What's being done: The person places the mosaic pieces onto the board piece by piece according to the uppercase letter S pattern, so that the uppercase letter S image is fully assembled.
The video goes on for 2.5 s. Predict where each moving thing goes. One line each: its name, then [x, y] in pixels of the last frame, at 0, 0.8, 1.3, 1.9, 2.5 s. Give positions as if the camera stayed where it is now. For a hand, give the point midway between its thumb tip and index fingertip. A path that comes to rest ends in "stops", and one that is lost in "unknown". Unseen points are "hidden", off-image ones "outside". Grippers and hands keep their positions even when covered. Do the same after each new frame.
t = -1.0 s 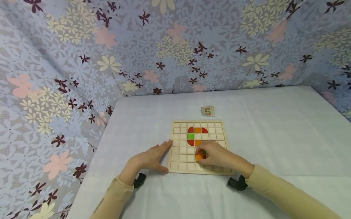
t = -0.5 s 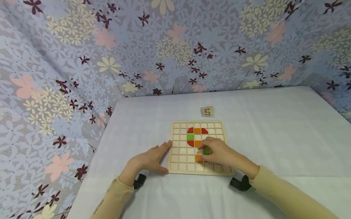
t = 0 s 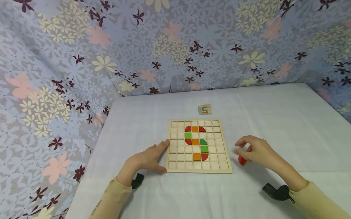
red quarter-circle mosaic piece: [242, 161] [241, 159] [222, 139] [191, 147] [188, 156]
right hand: [238, 148] [241, 160] [224, 140] [194, 148] [190, 157]

